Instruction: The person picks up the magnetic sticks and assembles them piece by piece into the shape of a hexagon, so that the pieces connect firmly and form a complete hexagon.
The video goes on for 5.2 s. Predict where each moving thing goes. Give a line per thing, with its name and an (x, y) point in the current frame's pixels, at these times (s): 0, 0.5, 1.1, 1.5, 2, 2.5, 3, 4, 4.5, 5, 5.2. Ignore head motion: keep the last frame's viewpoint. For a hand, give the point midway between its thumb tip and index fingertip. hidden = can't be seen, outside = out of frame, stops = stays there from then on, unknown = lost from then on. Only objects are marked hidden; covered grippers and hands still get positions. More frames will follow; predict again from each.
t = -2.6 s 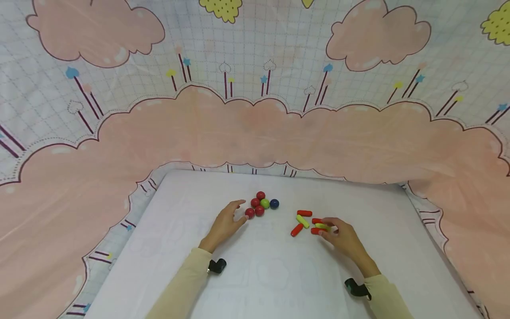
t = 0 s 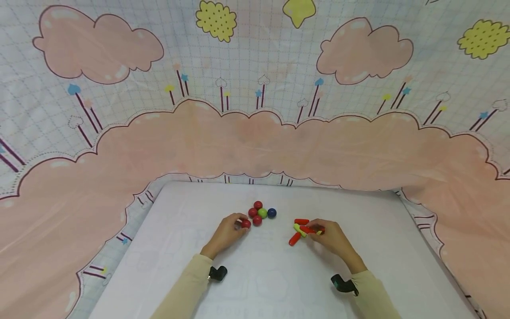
red magnetic ball: (246, 223) (250, 221) (259, 221) (266, 223) (270, 225) (265, 228) (253, 232) (227, 233) (223, 235) stops
red magnetic stick: (307, 230) (296, 226) (288, 225) (285, 226) (283, 228) (279, 230) (268, 231) (241, 230) stops
left hand: (243, 224) (247, 220) (256, 221) (263, 223) (266, 226) (266, 229) (261, 232) (234, 232) (230, 234) stops
right hand: (303, 232) (291, 227) (283, 228) (279, 228) (278, 230) (274, 232) (268, 232) (256, 217) (251, 218) (250, 224) (251, 225)

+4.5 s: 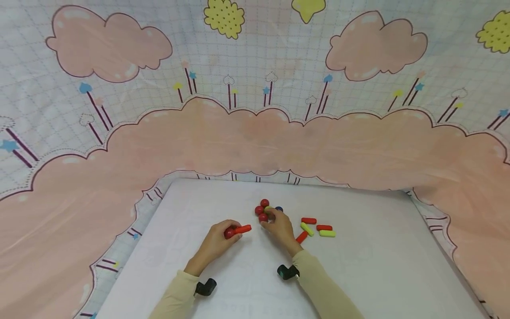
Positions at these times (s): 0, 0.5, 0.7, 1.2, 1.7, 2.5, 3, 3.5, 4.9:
red magnetic ball: (229, 233) (229, 233) (229, 233) (232, 229) (239, 226) (252, 220) (254, 219) (254, 222) hidden
red magnetic stick: (243, 229) (243, 230) (244, 229) (245, 226) (254, 223) (265, 215) (268, 215) (262, 221) (244, 225)
red magnetic ball: (263, 218) (262, 222) (263, 223) (268, 219) (276, 213) (285, 210) (284, 211) (275, 215) (250, 217)
left hand: (236, 232) (235, 232) (236, 232) (240, 229) (247, 225) (259, 217) (262, 217) (264, 219) (249, 218)
right hand: (258, 217) (256, 222) (257, 223) (261, 218) (269, 214) (279, 210) (278, 211) (271, 213) (273, 212)

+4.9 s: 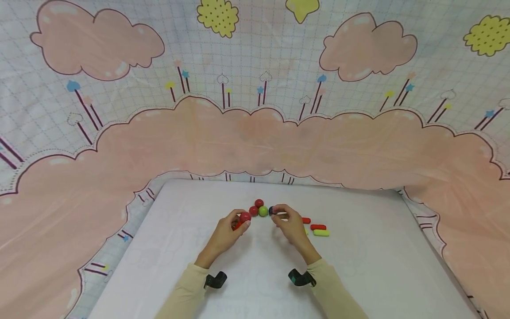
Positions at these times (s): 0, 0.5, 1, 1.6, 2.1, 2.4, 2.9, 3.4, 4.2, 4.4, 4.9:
red magnetic stick: (238, 225) (235, 226) (236, 227) (236, 229) (236, 229) (236, 230) (240, 232) (247, 235) (258, 236) (258, 239) hidden
red magnetic ball: (245, 217) (242, 219) (242, 220) (243, 222) (243, 222) (243, 223) (249, 226) (256, 230) (268, 234) (266, 236) (262, 236)
red magnetic stick: (294, 239) (294, 239) (294, 239) (295, 237) (296, 239) (296, 238) (293, 232) (288, 231) (282, 235) (280, 234) (274, 235)
left hand: (244, 218) (240, 220) (241, 221) (242, 222) (241, 223) (241, 223) (246, 227) (253, 232) (264, 238) stops
right hand: (267, 212) (279, 218) (287, 228) (291, 235) (291, 240) (290, 240) (286, 232) (280, 231) (274, 236) stops

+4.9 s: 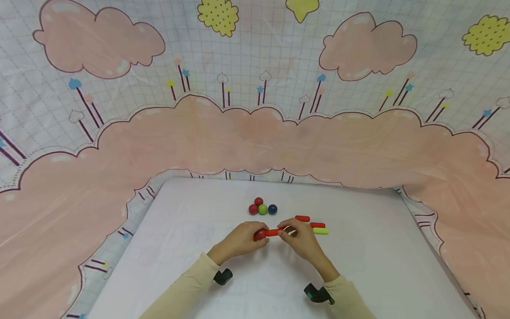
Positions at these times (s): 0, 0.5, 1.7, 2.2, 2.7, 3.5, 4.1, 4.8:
red magnetic ball: (261, 234) (257, 236) (253, 238) (253, 238) (251, 238) (249, 238) (247, 234) (248, 233)
red magnetic stick: (273, 232) (269, 235) (266, 234) (264, 234) (264, 235) (261, 234) (259, 230) (260, 229)
blue magnetic ball: (273, 209) (273, 209) (273, 209) (273, 209) (273, 209) (278, 209) (278, 211) (273, 222)
right hand: (273, 231) (273, 231) (272, 208) (267, 204) (266, 210) (273, 209) (273, 212) (268, 222)

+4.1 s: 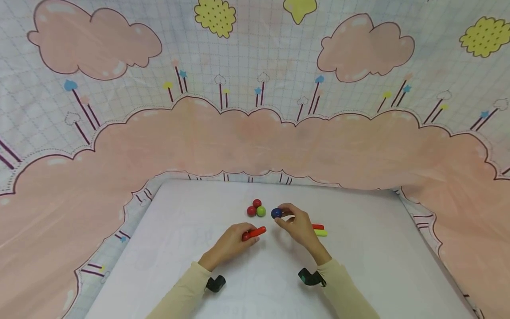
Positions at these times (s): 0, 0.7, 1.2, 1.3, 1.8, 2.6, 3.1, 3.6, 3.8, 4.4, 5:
blue magnetic ball: (277, 214) (272, 224) (267, 230) stops
yellow magnetic stick: (320, 233) (320, 233) (320, 233) (320, 233) (320, 233) (320, 233) (317, 232) (318, 232) (318, 233) (312, 229) (301, 228)
right hand: (271, 214) (266, 224) (265, 229) (264, 230) (271, 229) (308, 224) (315, 229) (316, 234) (315, 234) (310, 229) (298, 229)

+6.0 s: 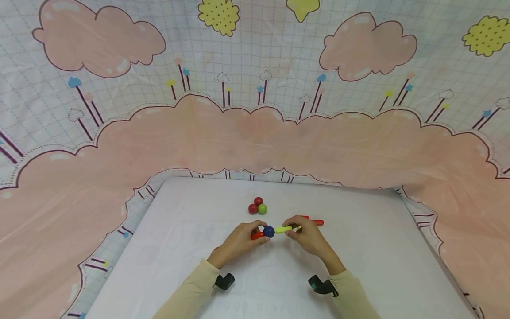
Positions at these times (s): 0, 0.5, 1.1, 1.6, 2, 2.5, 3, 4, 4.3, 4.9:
blue magnetic ball: (269, 231) (264, 232) (258, 234) (256, 233) (256, 233) (255, 234) (255, 234) (254, 234) stops
yellow magnetic stick: (283, 229) (278, 230) (270, 234) (270, 232) (270, 232) (270, 232) (269, 232) (268, 232) (268, 231) (268, 228)
green magnetic ball: (263, 209) (263, 209) (263, 209) (263, 209) (263, 209) (263, 209) (262, 210) (267, 209) (269, 206) (279, 206)
right hand: (279, 229) (274, 230) (271, 226) (272, 213) (266, 206) (259, 207) (255, 210) (259, 209) (262, 205) (272, 205)

